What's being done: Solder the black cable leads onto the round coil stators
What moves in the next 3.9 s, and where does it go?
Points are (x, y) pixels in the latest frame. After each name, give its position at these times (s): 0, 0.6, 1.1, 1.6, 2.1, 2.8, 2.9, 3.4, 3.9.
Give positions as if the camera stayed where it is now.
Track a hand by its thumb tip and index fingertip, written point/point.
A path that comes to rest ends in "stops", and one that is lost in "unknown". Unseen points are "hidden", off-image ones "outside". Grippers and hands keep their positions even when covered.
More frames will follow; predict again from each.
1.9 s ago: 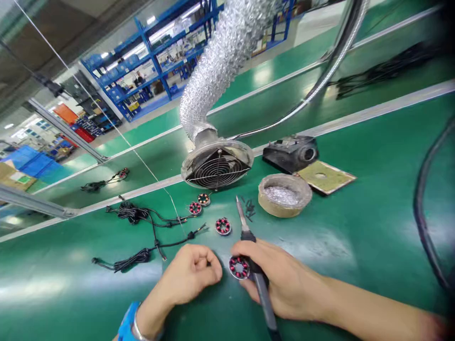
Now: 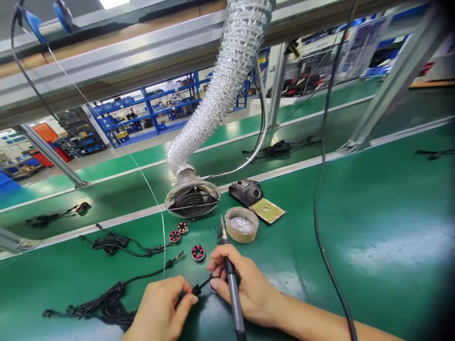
soldering iron: (231, 278) (221, 277) (222, 272) (218, 278) (219, 276) (221, 273) (228, 264) (260, 273) (256, 271)
bundled black cable: (119, 314) (110, 311) (122, 300) (118, 302) (115, 303) (119, 296) (118, 299) (123, 299) (123, 295)
left hand: (195, 294)/(192, 304) (197, 272)/(199, 300) (200, 274)/(200, 291) (194, 270)/(194, 287) (197, 283)/(196, 293) (202, 271)/(197, 282) stops
right hand: (219, 280)/(213, 262) (207, 280)/(200, 268) (207, 276)/(205, 263) (205, 279)/(200, 269) (206, 267)/(200, 264) (208, 265)/(204, 265) (215, 259)/(207, 255) (232, 268)/(227, 265) (230, 267)/(227, 268)

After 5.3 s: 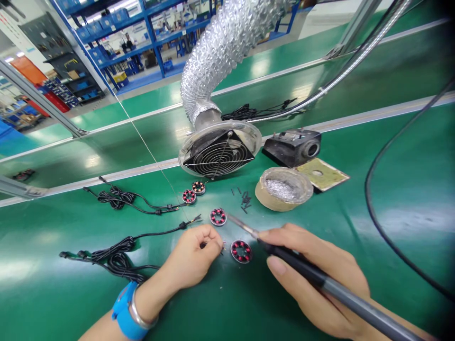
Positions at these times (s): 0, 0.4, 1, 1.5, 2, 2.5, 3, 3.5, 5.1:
soldering iron: (316, 277) (259, 267) (262, 265) (261, 265) (274, 262) (318, 279) (316, 285) (320, 286) hidden
round red coil stator: (241, 252) (241, 252) (242, 253) (242, 253) (235, 244) (236, 243) (236, 243) (236, 243) hidden
bundled black cable: (122, 265) (119, 271) (124, 268) (128, 267) (128, 266) (129, 266) (130, 264) (129, 264) (112, 282)
left hand: (223, 242)/(218, 251) (222, 246)/(216, 261) (223, 245)/(217, 258) (219, 243)/(212, 253) (221, 239)/(214, 250) (222, 239)/(216, 250) (221, 238)/(214, 252) (221, 238)/(213, 252) (219, 249)/(219, 265)
right hand: (275, 257)/(261, 243) (238, 248)/(220, 253) (238, 252)/(226, 249) (235, 252)/(224, 245) (243, 237)/(227, 227) (277, 265)/(259, 262) (277, 269)/(254, 264) (282, 272)/(260, 265) unknown

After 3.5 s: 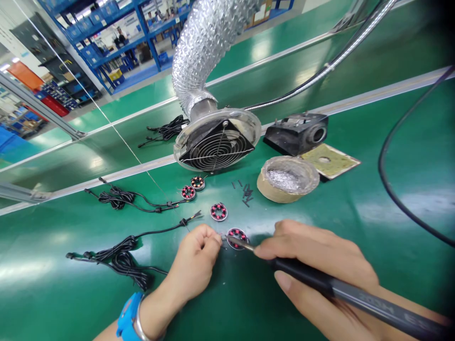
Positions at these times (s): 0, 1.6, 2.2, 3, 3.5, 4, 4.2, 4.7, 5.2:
soldering iron: (328, 284) hidden hidden hidden hidden (245, 244) (259, 263) (265, 274) (264, 252)
round red coil stator: (237, 239) hidden hidden hidden hidden (228, 239) (230, 242) (230, 239) (231, 237)
bundled black cable: (129, 265) (113, 284) (97, 283) (97, 283) (97, 283) (97, 283) (97, 283) (118, 287) (128, 270)
bunch of black cables: (171, 128) (171, 128) (171, 128) (75, 145) (113, 194) (99, 215) (111, 218) stops
left hand: (222, 234)/(214, 249) (220, 245)/(221, 261) (145, 178)/(148, 180) (66, 115)/(64, 114) (157, 193)/(157, 182) (126, 201)/(128, 203) (145, 225)/(151, 221) (225, 238)/(215, 255) (223, 233)/(213, 251)

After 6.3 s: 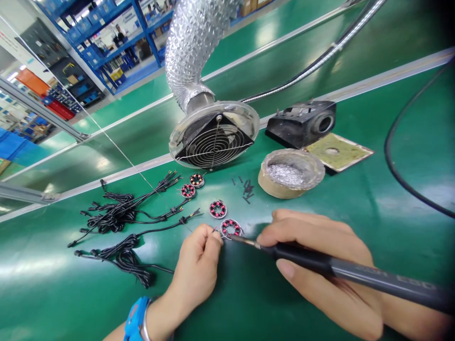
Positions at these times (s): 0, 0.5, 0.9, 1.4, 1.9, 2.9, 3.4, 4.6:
soldering iron: (331, 266) (329, 275) (340, 284) (357, 283) (325, 307) (321, 256) (260, 249) (260, 252)
round red coil stator: (230, 229) (230, 229) (230, 229) (230, 229) (230, 229) (230, 229) (228, 227) (234, 241)
left hand: (216, 229)/(214, 248) (217, 231)/(214, 250) (217, 231)/(215, 250) (219, 230)/(217, 248) (218, 231)/(217, 250) (218, 232)/(217, 250) (217, 227)/(216, 243) (219, 242)/(221, 256)
right hand: (282, 257)/(265, 254) (284, 265)/(263, 259) (294, 267)/(271, 258) (313, 270)/(290, 263) (286, 280)/(260, 278) (295, 227)/(288, 219) (236, 230)/(230, 236) (237, 243)/(228, 241)

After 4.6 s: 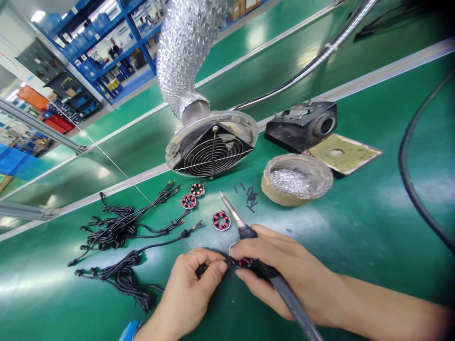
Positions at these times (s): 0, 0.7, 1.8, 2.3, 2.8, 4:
soldering iron: (270, 273) (265, 278) (260, 251) (260, 257) (264, 260) (264, 267)
round red coil stator: (241, 258) hidden (276, 331) stops
round red coil stator: (221, 222) (221, 222) (225, 229) (239, 258) (237, 256) (240, 260)
bundled black cable: (132, 285) (128, 291) outside stops
thin silver solder wire: (96, 145) (96, 145) (62, 110) (11, 79) outside (36, 115)
left hand: (225, 259)/(228, 274) (224, 270)/(232, 280) (220, 233)/(220, 230) (229, 251)/(222, 268) (218, 246)/(220, 261) (226, 256)/(215, 267)
right hand: (244, 261)/(235, 261) (244, 264)/(231, 272) (245, 238)/(228, 229) (261, 265)/(234, 254) (249, 263)/(233, 252) (243, 267)/(237, 257)

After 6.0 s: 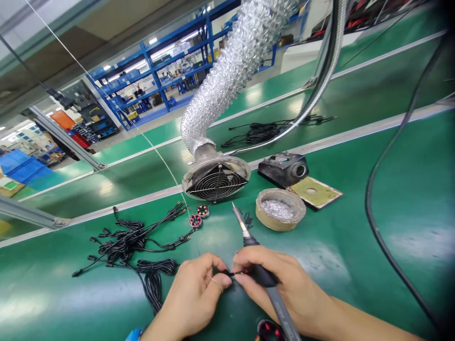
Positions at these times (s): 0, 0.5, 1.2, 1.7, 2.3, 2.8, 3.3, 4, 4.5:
soldering iron: (265, 278) (270, 270) (262, 274) (266, 271) (262, 272) (264, 269) (301, 261) (300, 276) (303, 282)
left hand: (225, 273)/(225, 278) (232, 268)/(229, 294) (224, 256)/(225, 274) (228, 259)/(227, 277) (229, 269)/(227, 281) (228, 258)/(223, 268) (224, 253)/(222, 263) stops
right hand: (244, 272)/(236, 266) (244, 267)/(239, 253) (243, 270)/(237, 262) (243, 266)/(237, 254) (243, 258)/(233, 255) (244, 255)/(232, 251) (263, 253)/(257, 254) (266, 265)/(255, 264) (270, 271)/(257, 267)

